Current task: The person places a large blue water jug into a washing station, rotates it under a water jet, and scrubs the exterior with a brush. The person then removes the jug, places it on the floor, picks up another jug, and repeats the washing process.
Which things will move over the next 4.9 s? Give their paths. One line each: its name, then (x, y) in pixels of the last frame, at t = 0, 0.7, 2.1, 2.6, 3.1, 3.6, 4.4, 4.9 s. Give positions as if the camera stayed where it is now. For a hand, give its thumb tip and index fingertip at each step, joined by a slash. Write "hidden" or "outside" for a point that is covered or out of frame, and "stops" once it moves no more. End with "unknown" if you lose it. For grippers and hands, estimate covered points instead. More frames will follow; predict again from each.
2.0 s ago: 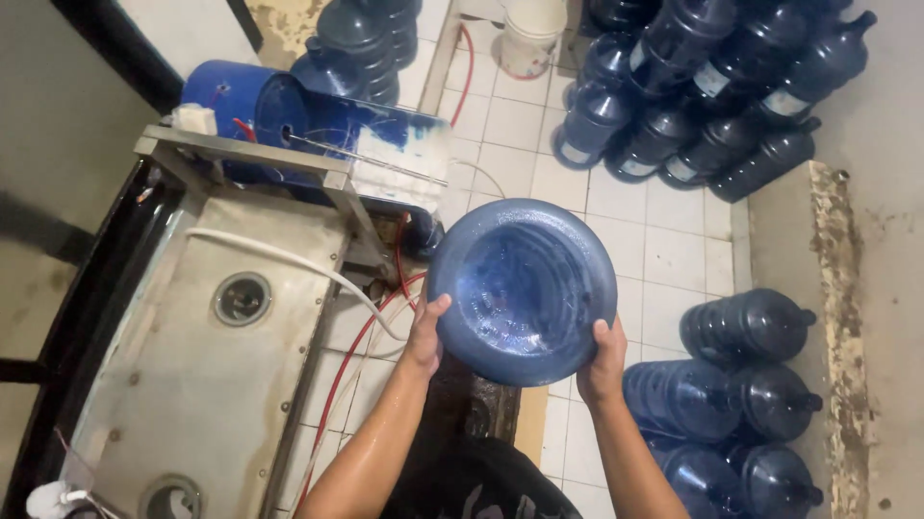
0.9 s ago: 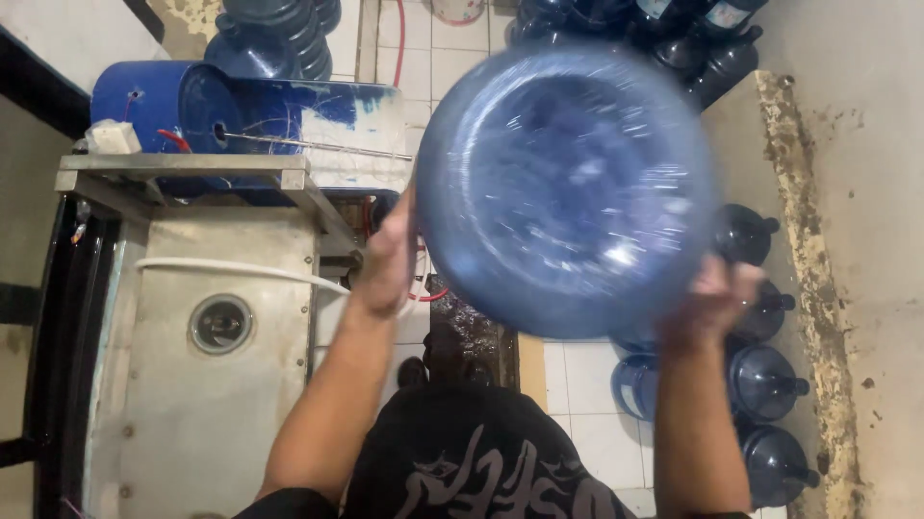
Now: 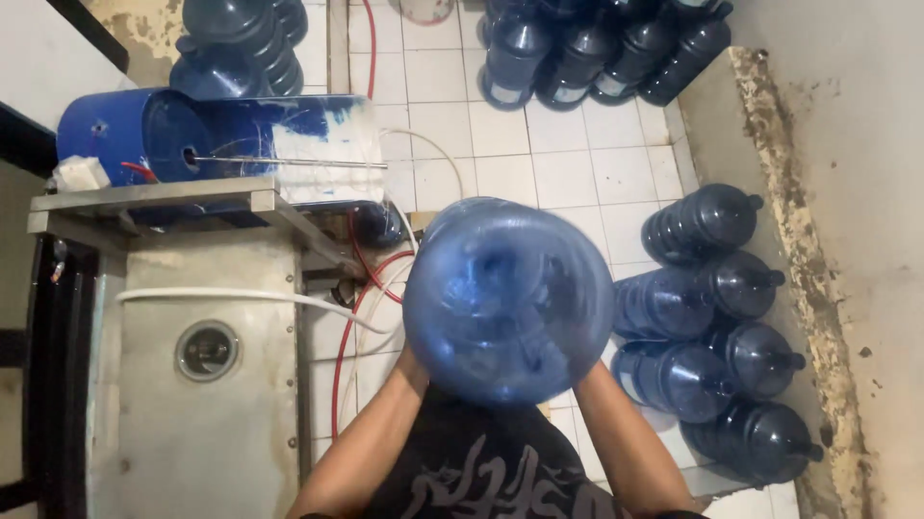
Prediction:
light blue water jug: (508, 300) (489, 305) (543, 245) (529, 155) (633, 160) (704, 125) (724, 59) (733, 80)
left hand: (444, 288)/(466, 270) (435, 282)/(458, 268) (568, 159)/(583, 151) (560, 45)/(577, 53) outside/(669, 7) outside outside outside
right hand: (554, 277)/(529, 268) (552, 279)/(529, 271) (658, 194)/(640, 190) (694, 51)/(679, 48) (700, 87)/(684, 83) (789, 40)/(774, 37) outside outside

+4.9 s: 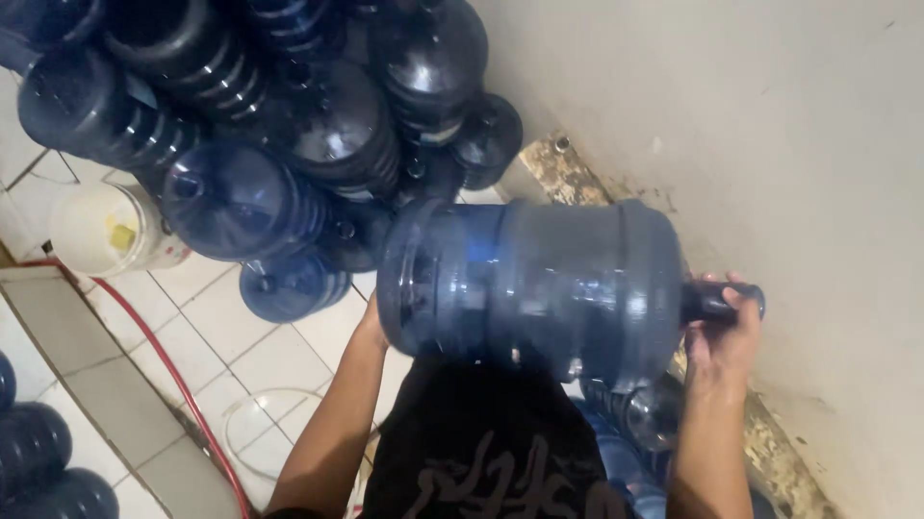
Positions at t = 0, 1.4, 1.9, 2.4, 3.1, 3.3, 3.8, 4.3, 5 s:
light blue water jug: (541, 291) (495, 230) (505, 237) (505, 237) (505, 237) (505, 237) hidden hidden hidden
dark blue labeled water jug: (650, 408) (650, 408) (650, 408) (650, 408) (650, 408) (650, 408) (650, 408) (638, 386) outside
left hand: (410, 260)/(428, 256) (464, 345)/(466, 349) (493, 265)/(492, 256) (701, 342)/(705, 340) outside (788, 470)/(776, 465) (636, 378)/(665, 382) (643, 389)/(660, 391) outside
right hand: (731, 294)/(735, 279) (500, 219)/(502, 197) (584, 260)/(585, 247) outside outside outside (615, 445)/(615, 440) (562, 415)/(559, 412) outside

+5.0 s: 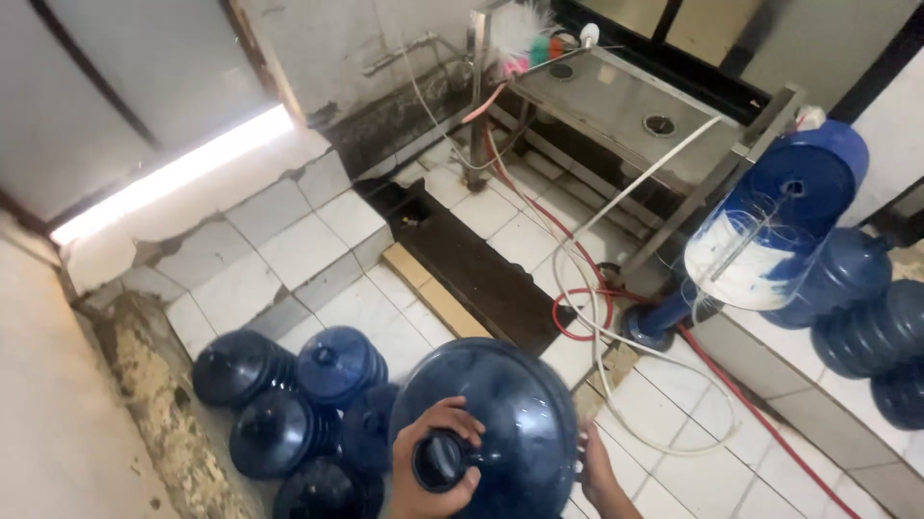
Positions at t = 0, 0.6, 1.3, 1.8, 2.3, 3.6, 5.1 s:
dark blue labeled water jug: (485, 432) (496, 260) (554, 126) (593, 38) (620, 37) (660, 38) (627, 12)
white water hose: (635, 183) (635, 183) (635, 183) (679, 168) (688, 93) (647, 91) (700, 62)
left hand: (475, 467)/(465, 436) (466, 179)/(456, 165) outside outside outside (669, 3)/outside outside
right hand: (588, 422)/(572, 420) (579, 200)/(553, 207) (637, 113)/(618, 121) (688, 110)/(693, 118) (682, 25)/(691, 29) (648, 24)/(661, 25) outside

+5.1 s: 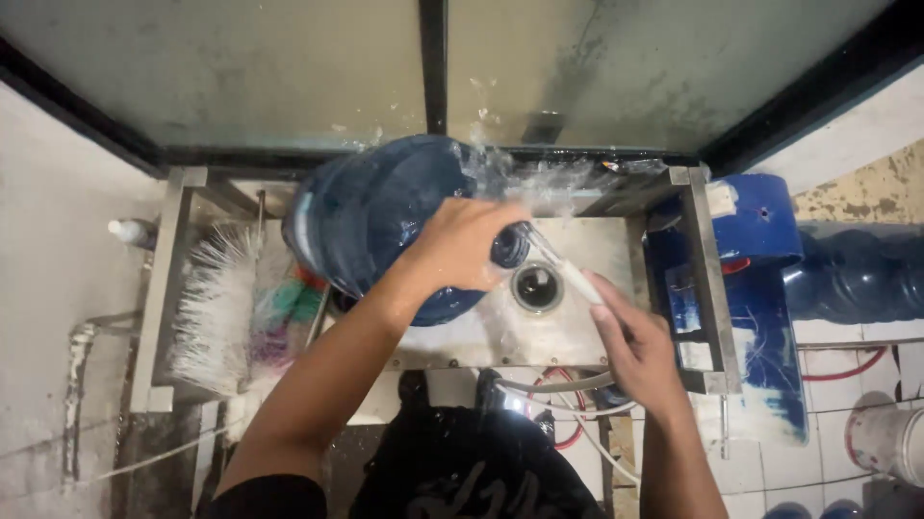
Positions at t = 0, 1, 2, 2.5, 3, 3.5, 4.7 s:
dark blue labeled water jug: (393, 228) (418, 242) (399, 245) (449, 256) (460, 255) (456, 274) (413, 310)
white water hose: (585, 288) (614, 314) (517, 318) (546, 301) (505, 334) (531, 316) (550, 300)
left hand: (510, 266)/(522, 227) (568, 310)/(575, 293) (430, 364)/(445, 361) (424, 384)/(401, 395) (423, 369)/(390, 357) (402, 387)/(383, 363) (297, 384)/(299, 353)
right hand: (594, 311)/(587, 278) (620, 331)/(609, 312) (530, 324)/(514, 302) (548, 312)/(539, 295) (527, 346)/(522, 321) (538, 327)/(533, 300) (555, 305)/(536, 288)

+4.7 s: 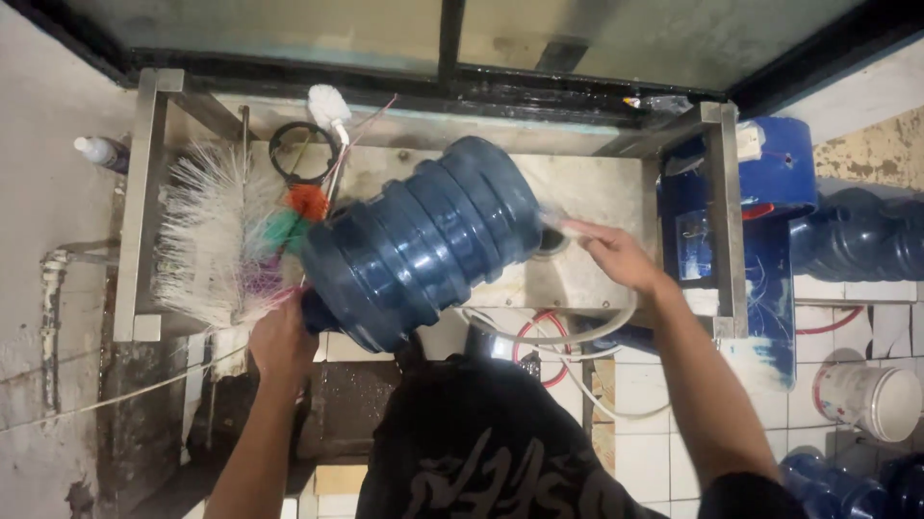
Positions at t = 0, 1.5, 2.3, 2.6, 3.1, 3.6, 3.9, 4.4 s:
dark blue labeled water jug: (422, 245) (411, 175) (427, 167) (421, 160) (411, 211) (403, 269) (405, 258) (413, 208)
white water hose: (580, 234) (480, 297) (500, 331) (542, 324) (593, 239) (563, 250) (588, 230) (603, 208)
left hand: (299, 319)/(301, 287) (402, 306)/(398, 303) (478, 276)/(479, 285) (472, 280)/(473, 286) (394, 347)/(381, 333) (380, 387)/(354, 369) (391, 378)/(368, 366) (423, 336)/(391, 333)
right hand: (580, 240)/(562, 221) (506, 326)/(487, 297) (511, 359)/(505, 323) (541, 315)/(551, 303) (615, 151)/(615, 154) (580, 138)/(591, 137) (587, 135)/(592, 135) (600, 236)/(619, 201)

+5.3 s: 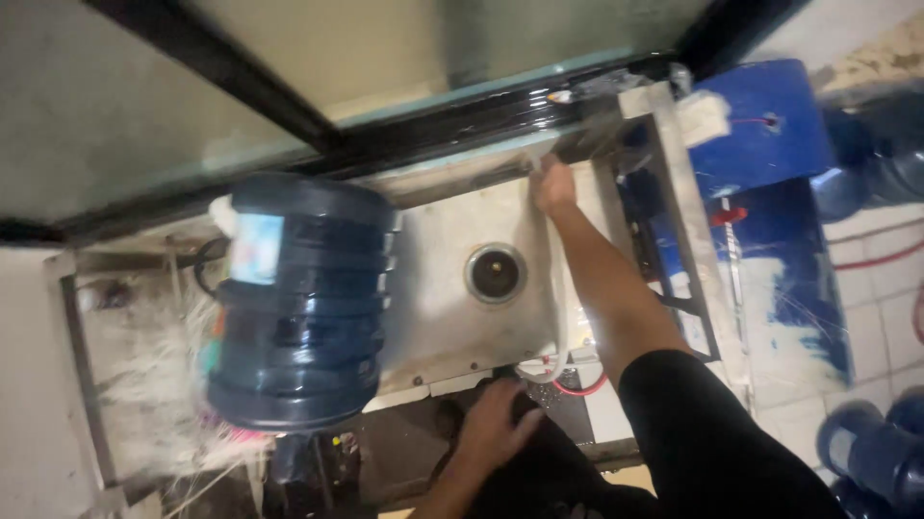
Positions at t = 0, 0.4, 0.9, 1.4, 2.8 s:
dark blue labeled water jug: (300, 303) (300, 303) (300, 303) (317, 296) outside
white water hose: (559, 274) (546, 257) (517, 277) stops
left hand: (535, 418)/(519, 387) (563, 312)/(557, 309) (252, 485)/(203, 469) (320, 443)/(294, 411) outside
right hand: (532, 171)/(539, 160) (578, 326)/(588, 309) (530, 290)/(568, 272) unknown

